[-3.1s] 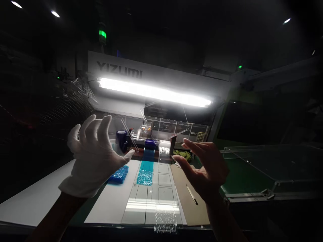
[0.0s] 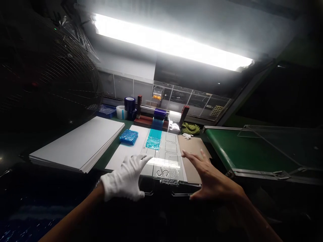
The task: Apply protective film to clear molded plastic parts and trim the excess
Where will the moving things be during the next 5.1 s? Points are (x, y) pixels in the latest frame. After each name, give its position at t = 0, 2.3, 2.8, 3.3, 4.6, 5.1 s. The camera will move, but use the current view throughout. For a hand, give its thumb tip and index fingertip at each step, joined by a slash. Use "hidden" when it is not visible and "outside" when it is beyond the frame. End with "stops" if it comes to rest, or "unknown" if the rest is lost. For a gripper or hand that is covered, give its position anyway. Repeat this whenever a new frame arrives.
clear rounded plastic plate: (144, 177) hidden (186, 168) (190, 171) (182, 165) (184, 167)
clear rounded plastic plate: (186, 177) (175, 157) stops
slim trimming knife: hidden (193, 157) (195, 176) (193, 178) (201, 169) (201, 167)
right hand: (189, 199)/(182, 152) (195, 153)/(192, 155) (199, 176)/(195, 171) (199, 190)/(195, 175) (197, 160)/(195, 158) (198, 157)/(198, 161)

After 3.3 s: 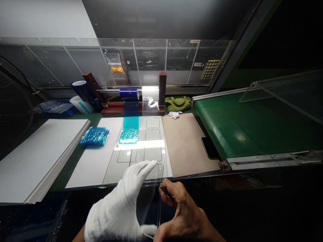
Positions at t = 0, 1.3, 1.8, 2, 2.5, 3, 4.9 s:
clear rounded plastic plate: (151, 200) (150, 178) (154, 179) (153, 179) (151, 188) (154, 153) (153, 157)
slim trimming knife: (167, 193) (190, 156) stops
left hand: (156, 226)/(153, 162) (150, 186)/(140, 151) (154, 187)/(146, 151) (157, 191)/(143, 152) (126, 166)/(160, 171) (129, 176)/(148, 177) unknown
right hand: outside/(161, 202) (182, 151)/(180, 148) (166, 168)/(168, 173) (204, 150)/(193, 150) (143, 204)/(146, 159) (154, 161)/(154, 142) unknown

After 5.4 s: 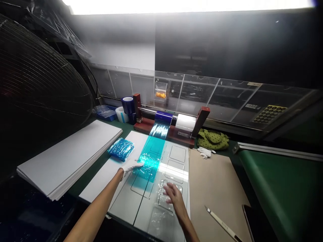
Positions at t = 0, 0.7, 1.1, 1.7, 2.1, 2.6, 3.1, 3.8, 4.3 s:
slim trimming knife: (223, 225) (223, 225) (223, 225) (224, 224) (191, 212) (167, 207) (190, 221) (193, 220) (182, 215)
blue protective film strip: (150, 158) (142, 183) (145, 176) (145, 171) stops
left hand: (144, 160)/(144, 162) (119, 216)/(119, 216) (118, 215)/(119, 217) outside/(123, 241) (141, 222)/(148, 212) (145, 225)/(149, 210) outside/(152, 221) (149, 237)/(160, 232) outside
right hand: (167, 189)/(165, 186) outside (125, 238)/outside (220, 224)/(219, 219) (192, 214)/(189, 213) (162, 203)/(161, 207) (186, 216)/(184, 222) (189, 218)/(188, 222) (176, 213)/(175, 219)

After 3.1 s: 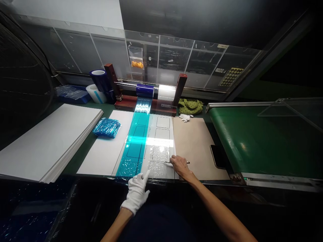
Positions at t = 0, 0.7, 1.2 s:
left hand: (145, 188)/(148, 171) (148, 180)/(156, 175) (146, 186)/(156, 182)
right hand: (173, 160)/(172, 164) (175, 161)/(175, 163) (166, 160)/(166, 164)

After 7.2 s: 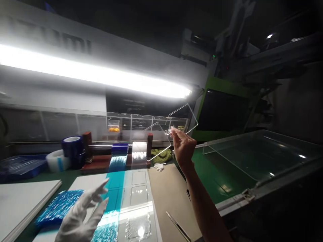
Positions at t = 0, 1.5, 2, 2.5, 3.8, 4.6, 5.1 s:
clear rounded plastic plate: (184, 119) hidden hidden hidden hidden outside outside
curly clear plastic runner: (170, 132) hidden hidden hidden hidden outside outside

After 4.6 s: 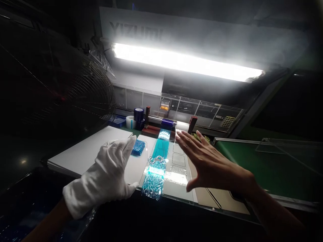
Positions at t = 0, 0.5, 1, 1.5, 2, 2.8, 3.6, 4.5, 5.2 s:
slim trimming knife: (214, 198) (214, 198) (214, 198) (214, 198) (214, 198) (207, 182) outside outside (196, 220)
clear rounded plastic plate: (135, 163) (138, 177) (149, 175) (169, 180) (166, 197) (173, 190) outside outside (161, 224)
clear rounded plastic plate: (185, 161) (174, 177) (184, 173) (203, 179) (200, 167) (197, 166) stops
curly clear plastic runner: (158, 161) (152, 165) (166, 172) (183, 173) hidden hidden hidden hidden hidden
left hand: (140, 181)/(134, 137) (146, 195)/(138, 151) (152, 193)/(156, 160) (171, 197)/(171, 161) (170, 192)/(161, 193) (185, 200)/(170, 179) outside/(161, 207) outside/(164, 209) outside/(157, 190)
right hand: (187, 188)/(176, 136) (176, 204)/(172, 151) (185, 194)/(175, 152) (212, 198)/(197, 158) (197, 171)/(203, 158) (204, 180)/(201, 182) outside outside (186, 223)/(192, 225)

